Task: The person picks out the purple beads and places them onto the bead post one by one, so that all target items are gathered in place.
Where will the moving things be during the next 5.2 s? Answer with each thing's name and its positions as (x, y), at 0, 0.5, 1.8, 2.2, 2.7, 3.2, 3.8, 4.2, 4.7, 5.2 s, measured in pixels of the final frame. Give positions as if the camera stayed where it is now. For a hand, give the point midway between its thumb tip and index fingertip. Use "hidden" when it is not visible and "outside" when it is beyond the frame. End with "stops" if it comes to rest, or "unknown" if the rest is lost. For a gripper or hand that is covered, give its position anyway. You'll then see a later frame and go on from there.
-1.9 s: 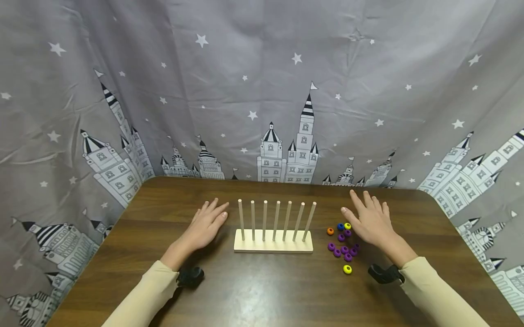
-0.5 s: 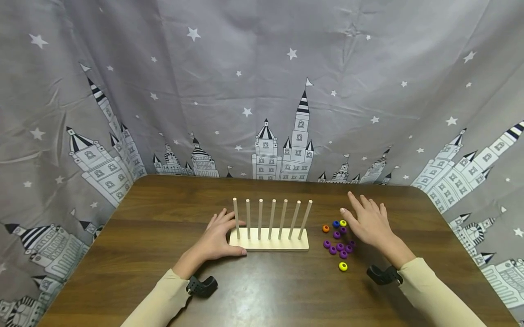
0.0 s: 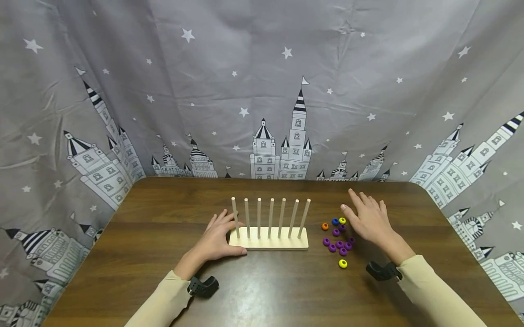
purple bead: (352, 241) (352, 241) (352, 241) (352, 241) (351, 240) (352, 240) (352, 238) (349, 223) (335, 197) (322, 191)
right hand: (336, 196) (342, 199) (344, 234) (341, 239) (338, 240) (339, 240) (339, 237) (335, 224) (323, 199) (310, 193)

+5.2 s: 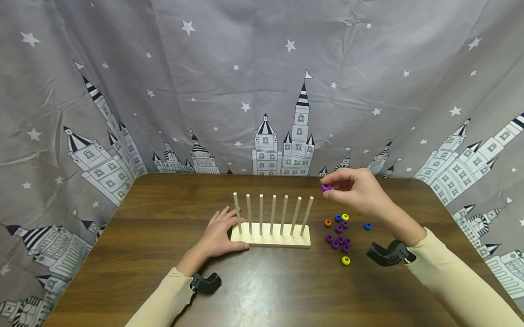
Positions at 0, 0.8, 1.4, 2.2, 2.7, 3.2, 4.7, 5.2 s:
purple bead: (326, 188) (312, 195) (311, 198) (310, 205) (309, 210) (307, 213) (301, 233) (301, 233)
right hand: (313, 190) (300, 198) (299, 200) (298, 205) (299, 213) (298, 215) (321, 216) (335, 222)

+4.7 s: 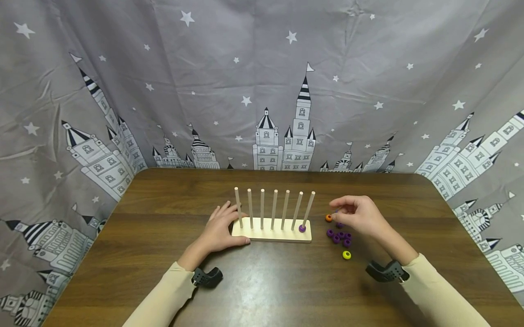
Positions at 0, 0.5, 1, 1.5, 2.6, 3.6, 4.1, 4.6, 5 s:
purple bead: (347, 236) (347, 236) (347, 236) (347, 236) (347, 235) (347, 235) (350, 233) (351, 230) (346, 216)
right hand: (322, 212) (336, 218) (337, 227) (337, 230) (338, 234) (335, 235) (337, 232) (339, 229) (332, 217)

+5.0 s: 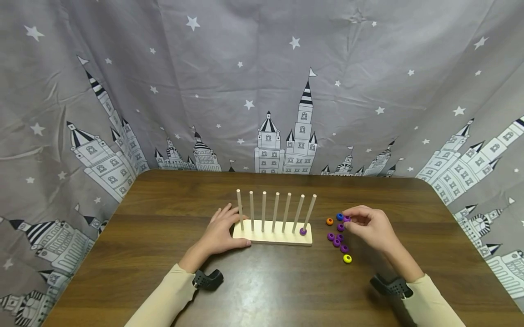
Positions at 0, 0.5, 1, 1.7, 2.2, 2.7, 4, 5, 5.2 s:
purple bead: (347, 219) (336, 201) (326, 189) (316, 193) (315, 195) (315, 196) (304, 228) stops
right hand: (333, 220) (324, 202) (312, 191) (304, 195) (302, 196) (303, 198) (301, 205) (312, 210) (320, 210)

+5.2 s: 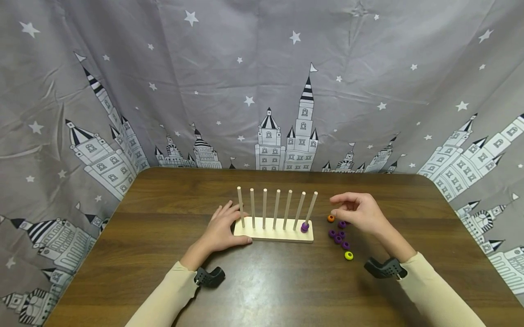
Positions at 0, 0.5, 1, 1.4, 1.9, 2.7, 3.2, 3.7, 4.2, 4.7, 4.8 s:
purple bead: (348, 221) (348, 221) (348, 221) (348, 221) (349, 221) (349, 221) (351, 221) (351, 222) (352, 219) (346, 199) (343, 195)
right hand: (321, 208) (333, 212) (337, 217) (337, 220) (337, 222) (338, 221) (339, 221) (339, 222) (339, 220) (332, 200) (329, 197)

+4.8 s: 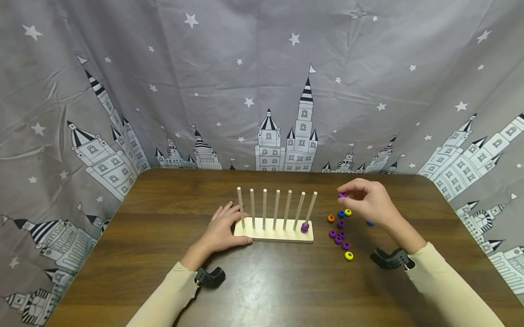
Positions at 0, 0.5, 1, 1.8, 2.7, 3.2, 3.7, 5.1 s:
purple bead: (342, 195) (330, 187) (321, 189) (315, 193) (314, 197) (312, 199) (306, 222) (306, 222)
right hand: (329, 197) (316, 188) (308, 191) (303, 196) (302, 198) (302, 200) (307, 199) (327, 213)

